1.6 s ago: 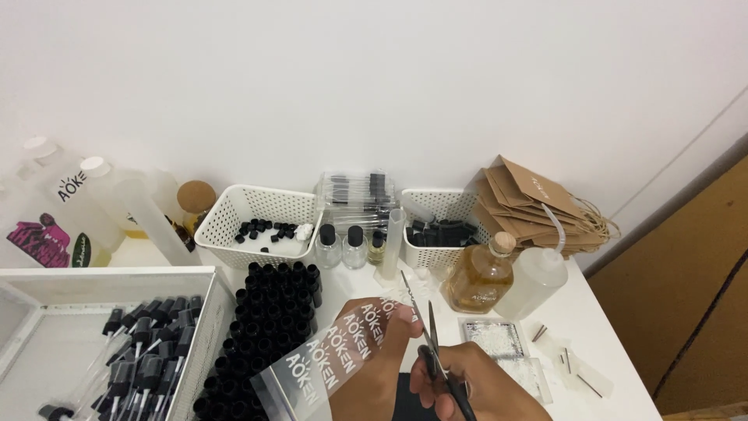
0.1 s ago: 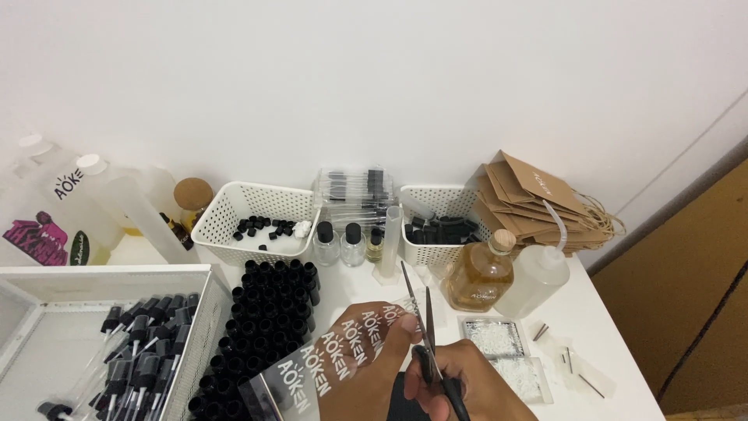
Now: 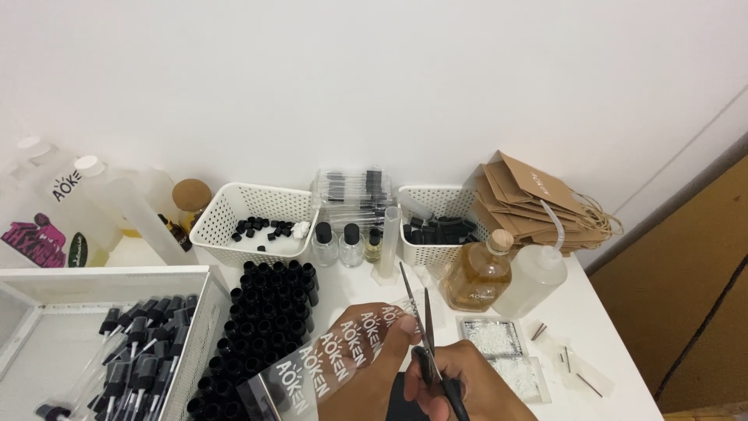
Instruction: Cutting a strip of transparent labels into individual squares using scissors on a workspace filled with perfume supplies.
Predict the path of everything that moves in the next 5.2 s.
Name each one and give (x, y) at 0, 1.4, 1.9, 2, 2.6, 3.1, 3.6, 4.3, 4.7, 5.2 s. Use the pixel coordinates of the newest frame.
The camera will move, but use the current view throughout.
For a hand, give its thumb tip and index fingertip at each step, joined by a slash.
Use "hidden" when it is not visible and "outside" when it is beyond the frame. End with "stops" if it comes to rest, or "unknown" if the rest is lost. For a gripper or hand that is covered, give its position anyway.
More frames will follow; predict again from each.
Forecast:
left hand: (412, 317)/(408, 326) (409, 308)/(408, 327) (403, 308)/(402, 314) (405, 309)/(403, 315) (404, 307)/(400, 313) (403, 309)/(403, 320) (399, 307)/(403, 323) (405, 311)/(405, 324) (407, 311)/(407, 323) (400, 306)/(402, 322)
right hand: (433, 392)/(412, 398) (424, 384)/(410, 399) (422, 386)/(408, 395) (410, 383)/(408, 393) (420, 388)/(407, 394) (407, 387)/(406, 398) (408, 387)/(411, 397) (420, 390)/(415, 398) (428, 381)/(420, 397) (420, 382)/(414, 399)

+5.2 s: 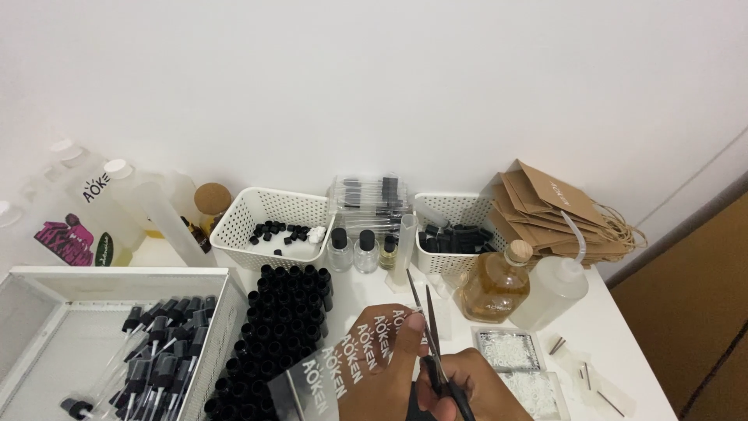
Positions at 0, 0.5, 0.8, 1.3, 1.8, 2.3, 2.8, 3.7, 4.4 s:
transparent AOKEN label strip: (349, 359) (354, 362) (354, 363) (362, 368) (357, 368) (361, 368) (356, 367) (355, 364) (355, 361)
left hand: (418, 315)/(419, 331) (421, 306)/(421, 312) (427, 315)/(426, 321) (436, 316)/(437, 324) (427, 322)/(429, 331) (431, 326)/(431, 332) (431, 324)/(433, 336) (431, 332)/(425, 335) (426, 336)/(424, 338)
right hand: (437, 394)/(429, 410) (447, 388)/(443, 405) (442, 391)/(442, 409) (443, 390)/(445, 408) (433, 387)/(441, 407) (447, 389)/(444, 405) (452, 392)/(446, 403) (446, 389)/(444, 405) (457, 391)/(439, 405)

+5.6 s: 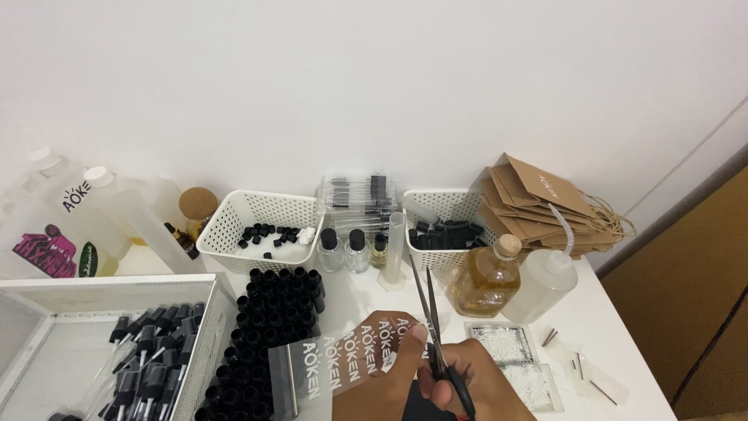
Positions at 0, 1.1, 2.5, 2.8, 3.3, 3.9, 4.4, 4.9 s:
black-handled scissors: (436, 339) (433, 336) (529, 356) (564, 331) (500, 305) (432, 333) (419, 337) (417, 336)
transparent AOKEN label strip: (351, 360) (355, 351) (344, 337) (358, 337) (385, 326) (324, 336) (336, 340) (337, 341)
left hand: (423, 325)/(421, 337) (421, 310)/(434, 309) (403, 313)/(413, 321) (411, 315)/(418, 314) (425, 335)/(428, 349) (376, 301)/(378, 310) (391, 303)/(396, 323) (391, 301)/(397, 323)
right hand: (439, 376)/(436, 398) (440, 375)/(425, 394) (534, 375)/(546, 398) (531, 342)/(526, 337) (448, 316)/(450, 324) (423, 373)/(421, 381) (408, 385)/(415, 394) (425, 389)/(412, 395)

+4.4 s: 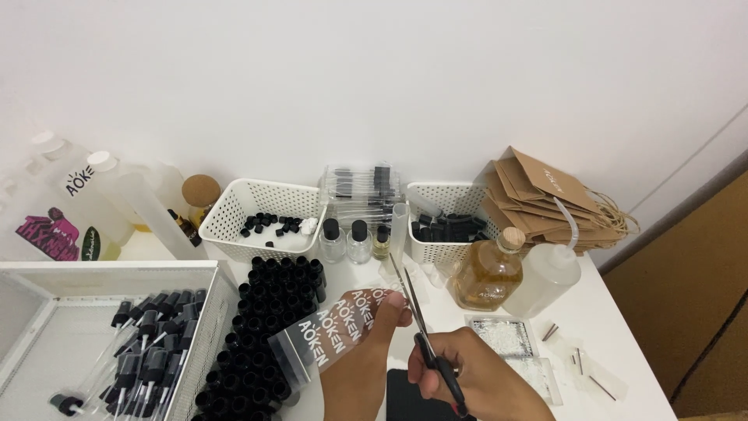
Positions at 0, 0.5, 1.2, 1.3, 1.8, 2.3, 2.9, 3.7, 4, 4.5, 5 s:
black-handled scissors: (421, 327) (419, 326) (415, 327) (419, 323) (420, 324) (426, 323) (431, 324) (431, 323) (432, 323) (440, 328) (439, 325)
transparent AOKEN label strip: (339, 327) (339, 328) (336, 328) (345, 330) (343, 333) (352, 333) (361, 337) (357, 339) (352, 337) (365, 341) (357, 338)
left hand: (395, 292)/(398, 312) (395, 290)/(400, 312) (389, 291)/(396, 315) (398, 297)/(403, 328) (400, 299)/(402, 329) (407, 307)/(408, 318) (410, 301)/(414, 312) (408, 305)/(408, 311) (408, 304)/(407, 310) (421, 309)/(417, 316) (412, 310)/(411, 318)
right hand: (410, 374)/(416, 383) (426, 379)/(413, 385) (418, 380)/(411, 386) (412, 367)/(412, 382) (423, 368)/(416, 384) (440, 370)/(417, 382) (447, 368)/(420, 380) (424, 364)/(425, 379) (444, 368)/(429, 382) (445, 365)/(439, 377) (456, 374)/(442, 382)

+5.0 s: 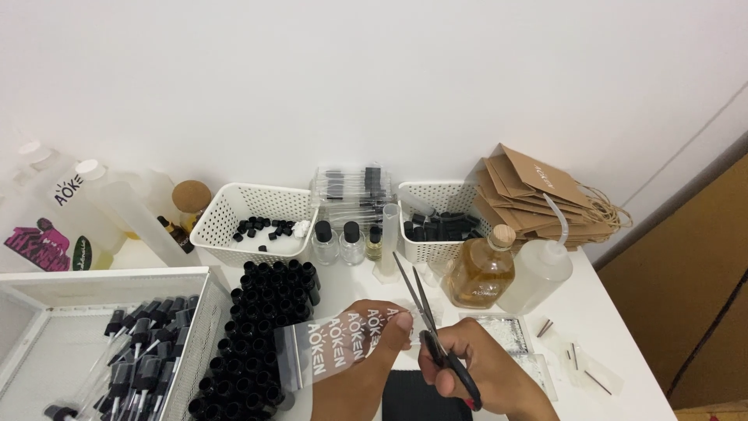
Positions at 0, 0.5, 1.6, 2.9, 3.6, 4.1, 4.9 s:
black-handled scissors: (430, 325) (423, 322) (444, 313) (557, 311) (491, 299) (484, 291) (413, 326)
transparent AOKEN label strip: (348, 340) (349, 334) (344, 330) (340, 317) (380, 320) (363, 323) (344, 325)
left hand: (402, 310)/(402, 318) (398, 302)/(406, 305) (390, 296)/(391, 304) (383, 295)/(379, 286) (414, 309)/(413, 314) (404, 305)/(400, 313) (387, 295)/(391, 315)
right hand: (446, 374)/(435, 382) (433, 370)/(428, 380) (444, 353)/(427, 374) (515, 329)/(511, 320) (440, 310)/(440, 319) (452, 305)/(439, 308) (421, 373)/(414, 385)

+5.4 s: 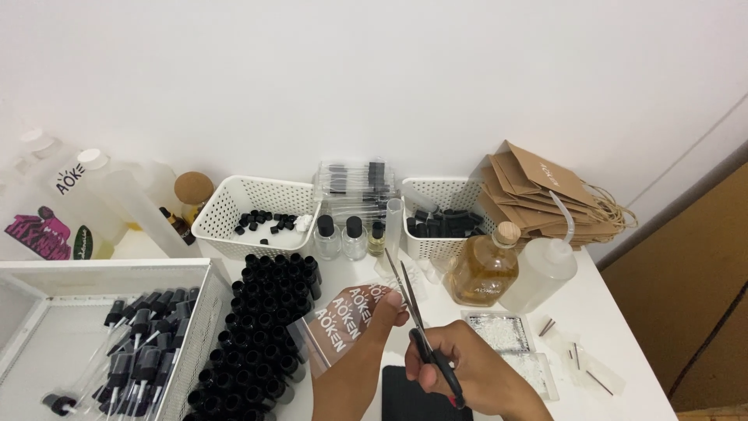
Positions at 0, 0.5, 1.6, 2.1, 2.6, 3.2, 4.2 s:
transparent AOKEN label strip: (349, 318) (348, 318) (355, 323) (347, 324) (366, 335) (366, 337) (372, 337)
left hand: (394, 292)/(394, 309) (390, 291)/(390, 308) (399, 296)/(406, 334) (393, 292)/(394, 303) (408, 302)/(409, 314) (406, 302)/(410, 315) (416, 304)/(415, 317)
right hand: (422, 373)/(415, 383) (405, 370)/(414, 383) (426, 368)/(412, 378) (422, 372)/(411, 380) (442, 374)/(415, 378) (433, 374)/(414, 373) (442, 370)/(429, 376)

